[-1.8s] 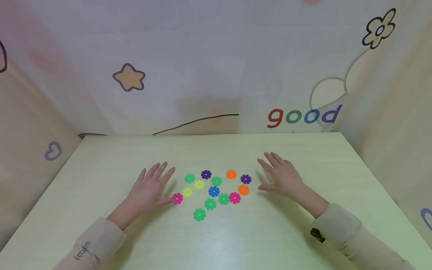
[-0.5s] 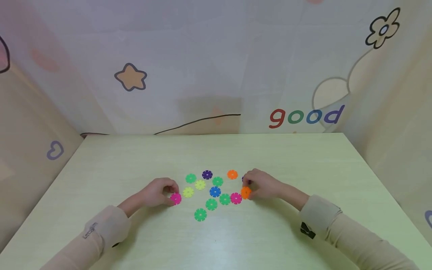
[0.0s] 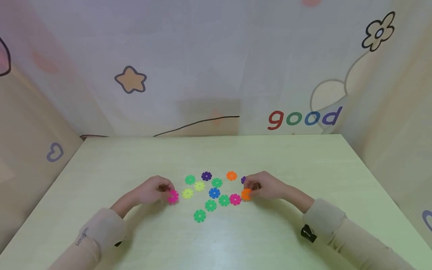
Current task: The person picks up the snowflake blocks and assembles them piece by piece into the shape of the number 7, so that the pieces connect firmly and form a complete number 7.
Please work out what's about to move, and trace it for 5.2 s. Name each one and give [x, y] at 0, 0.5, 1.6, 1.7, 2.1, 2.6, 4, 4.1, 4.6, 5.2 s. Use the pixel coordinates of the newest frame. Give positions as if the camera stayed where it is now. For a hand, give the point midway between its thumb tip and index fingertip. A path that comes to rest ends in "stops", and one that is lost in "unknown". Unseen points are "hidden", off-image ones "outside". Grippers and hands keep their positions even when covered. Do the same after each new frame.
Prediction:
pink snowflake block: [173, 197] [181, 189] [196, 178] [198, 178] [204, 179] [206, 178] [210, 181] stops
orange snowflake block: [246, 194] [243, 190] [225, 179] [224, 179] [222, 179] [221, 178] [222, 180] stops
left hand: [179, 190] [187, 183] [202, 171] [203, 171] [208, 171] [211, 171] [216, 175] stops
right hand: [248, 189] [244, 185] [228, 177] [227, 177] [225, 176] [224, 176] [223, 179] [223, 180] [223, 182] [235, 178]

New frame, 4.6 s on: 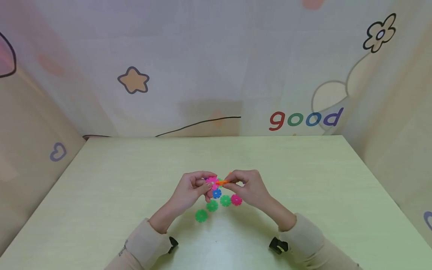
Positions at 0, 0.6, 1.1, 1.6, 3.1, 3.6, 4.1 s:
right hand: [225, 182] [236, 178] [244, 176] [248, 176] [250, 180] [248, 178] [247, 175]

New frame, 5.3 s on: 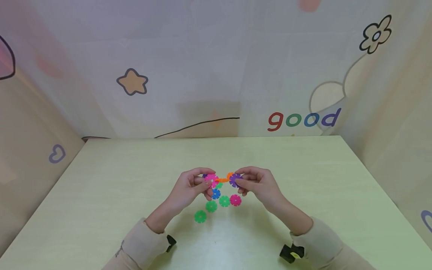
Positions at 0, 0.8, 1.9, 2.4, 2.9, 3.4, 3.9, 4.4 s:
pink snowflake block: [211, 181] [214, 181] hidden [202, 176] stops
orange snowflake block: [222, 180] [224, 180] hidden [212, 174] [212, 176] stops
purple snowflake block: [236, 180] [233, 180] hidden [221, 173] [221, 175] [221, 175] [222, 177] [222, 179]
pink snowflake block: [236, 200] [236, 200] [236, 200] [236, 200] [236, 201] [240, 203] [241, 196] [242, 188]
right hand: [236, 174] [234, 174] [241, 184] [239, 195] [237, 196] [242, 197] [243, 194] [243, 185]

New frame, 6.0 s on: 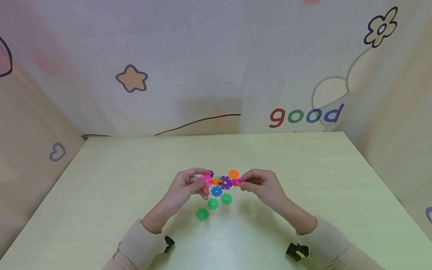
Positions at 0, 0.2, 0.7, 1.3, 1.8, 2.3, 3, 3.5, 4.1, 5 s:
pink snowflake block: [206, 181] [202, 182] [201, 185] [200, 185] [195, 186] [190, 184] [190, 183] [189, 184] stops
orange snowflake block: [215, 181] [213, 181] [210, 183] [209, 183] [204, 183] [199, 181] [200, 180] [199, 181] stops
purple snowflake block: [225, 183] [224, 183] [221, 184] [220, 184] [215, 184] [210, 182] stops
pink snowflake block: [237, 181] [235, 181] [233, 183] [231, 183] [226, 183] [221, 181] stops
left hand: [213, 175] [217, 178] [224, 180] [223, 180] [218, 179] [214, 177] stops
right hand: [239, 179] [237, 180] [235, 182] [234, 182] [235, 181] [237, 172] [234, 168] [235, 170] [238, 171] [241, 168]

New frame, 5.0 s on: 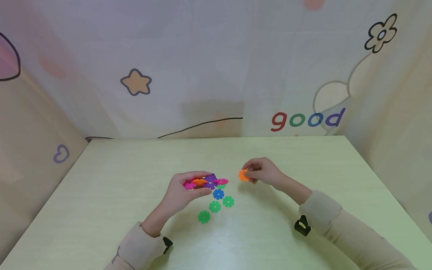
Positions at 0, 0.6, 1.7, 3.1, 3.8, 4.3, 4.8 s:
pink snowflake block: [190, 184] [190, 185] [193, 185] [196, 188] [194, 187] [195, 188] [197, 190]
orange snowflake block: [244, 175] [246, 177] [246, 182] [237, 187] stops
right hand: [244, 170] [246, 172] [244, 176] [235, 181] [234, 179] [234, 180] [236, 176]

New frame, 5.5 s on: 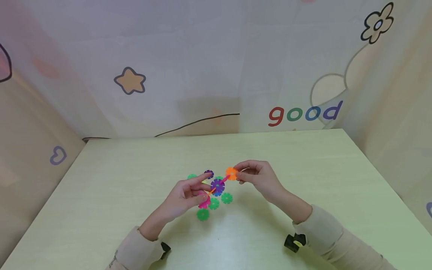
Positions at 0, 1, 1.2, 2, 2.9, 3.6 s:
pink snowflake block: [204, 201] [213, 220] [211, 220] [201, 216] [197, 215] [195, 214]
orange snowflake block: [211, 193] [218, 209] [214, 208] [202, 204] [199, 203] [197, 203]
purple snowflake block: [217, 187] [220, 198] [217, 197] [205, 193] [201, 192] [200, 193]
pink snowflake block: [225, 179] [223, 188] [221, 188] [206, 182] [203, 181] [201, 182]
orange snowflake block: [232, 174] [222, 180] [222, 180] [208, 175] [204, 173] [202, 174]
left hand: [213, 182] [221, 185] [218, 185] [207, 180] [203, 178] [204, 174]
right hand: [236, 169] [227, 173] [228, 172] [233, 177] [229, 193] [230, 196]

